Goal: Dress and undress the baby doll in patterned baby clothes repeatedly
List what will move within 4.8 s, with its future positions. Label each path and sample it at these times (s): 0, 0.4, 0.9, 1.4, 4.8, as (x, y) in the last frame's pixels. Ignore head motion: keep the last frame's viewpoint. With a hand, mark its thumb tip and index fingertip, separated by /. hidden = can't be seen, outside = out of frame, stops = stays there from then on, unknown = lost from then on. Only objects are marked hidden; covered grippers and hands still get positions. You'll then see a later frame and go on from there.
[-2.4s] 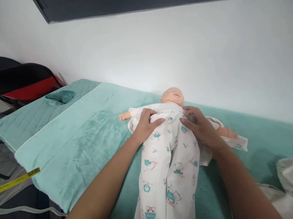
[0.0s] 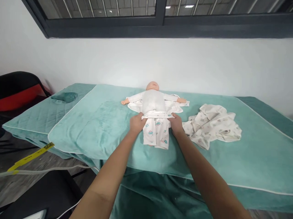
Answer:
white baby pants with teal print: (156, 130) (155, 133) (154, 136) (157, 146) (130, 129)
left hand: (146, 118)/(143, 120) (149, 132)/(144, 128) (145, 139)/(144, 128) (146, 144)/(146, 141) (154, 104)/(153, 108)
right hand: (167, 118)/(170, 121) (160, 132)/(165, 130) (163, 145)/(165, 133) (169, 147)/(168, 145) unknown

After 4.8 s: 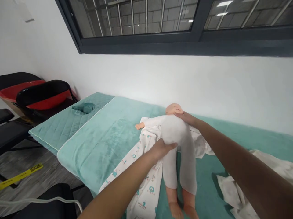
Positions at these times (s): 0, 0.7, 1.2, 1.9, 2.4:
baby doll: (176, 131) (148, 116) (128, 111) (128, 114) (128, 114)
white baby pants with teal print: (140, 170) (140, 170) (140, 170) (145, 178) (149, 203)
white baby top with teal print: (198, 145) (198, 145) (198, 145) (194, 143) (176, 154)
left hand: (177, 143)/(174, 143) (142, 116)/(142, 121) (119, 113)/(117, 114) (153, 147)/(171, 144) (154, 159)/(156, 156)

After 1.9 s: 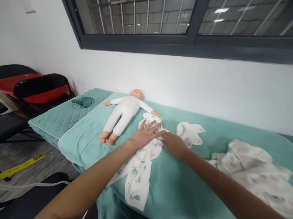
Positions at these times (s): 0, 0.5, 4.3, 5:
white baby pants with teal print: (141, 161) (144, 176) hidden hidden
white baby top with teal print: (185, 134) (170, 144) hidden hidden
cream baby pants with beige print: (254, 179) (254, 179) (148, 159) (156, 164)
left hand: (149, 136)/(165, 133) (150, 142)/(151, 140) (160, 151)/(166, 151) (163, 157)/(168, 157)
right hand: (162, 141)/(161, 142) (158, 175)/(164, 146) (162, 158)/(161, 149) (181, 187)/(185, 158)

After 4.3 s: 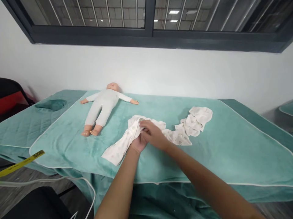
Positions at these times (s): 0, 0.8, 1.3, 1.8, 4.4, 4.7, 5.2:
cream baby pants with beige print: (134, 134) (139, 135) (200, 131) hidden (233, 141) stops
cream baby top with beige print: (195, 120) (195, 120) (195, 120) (195, 120) (147, 137) (149, 139) (152, 142)
left hand: (142, 126)/(147, 125) (145, 130)/(150, 128) (148, 130)/(155, 129) (152, 130)/(154, 127) unknown
right hand: (144, 128)/(142, 123) (160, 142)/(161, 123) (219, 122)/(209, 118) unknown

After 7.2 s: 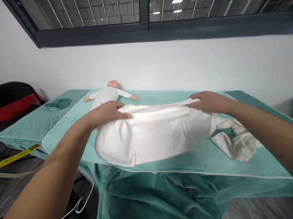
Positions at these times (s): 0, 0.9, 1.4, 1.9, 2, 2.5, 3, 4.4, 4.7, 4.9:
cream baby top with beige print: (156, 133) (151, 119) (153, 119) stops
left hand: (132, 116)/(125, 113) (137, 107)/(139, 105) (147, 107)/(144, 100) (147, 107)/(143, 103) (147, 108)/(144, 103) (146, 112)/(143, 108) (146, 116)/(143, 111) (119, 115)/(117, 107) stops

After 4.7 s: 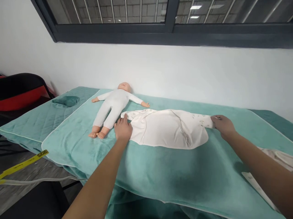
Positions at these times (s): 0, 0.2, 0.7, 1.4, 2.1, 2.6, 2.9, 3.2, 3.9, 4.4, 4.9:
baby doll: (115, 100) (115, 100) (115, 100) (115, 100) (115, 100) (115, 100) (115, 100) (116, 101) (117, 100) (153, 106) (175, 123)
left hand: (128, 124)/(126, 115) (128, 124)/(127, 115) (128, 123)/(126, 115) (133, 124)/(134, 120) (130, 124)/(132, 120) (129, 124)/(132, 120) (120, 111)/(119, 105) (112, 101)/(111, 103) (107, 97)/(114, 100) (143, 106)/(145, 104) (170, 127)/(169, 120)
right hand: (212, 118)/(211, 119) (213, 115)/(211, 115) (179, 118)/(179, 113) (160, 126)/(159, 121) (144, 129)/(146, 120) (139, 148)/(143, 135) (134, 125)/(139, 115) (118, 95)/(127, 93) (121, 88)/(125, 91) (150, 87)/(152, 90) unknown

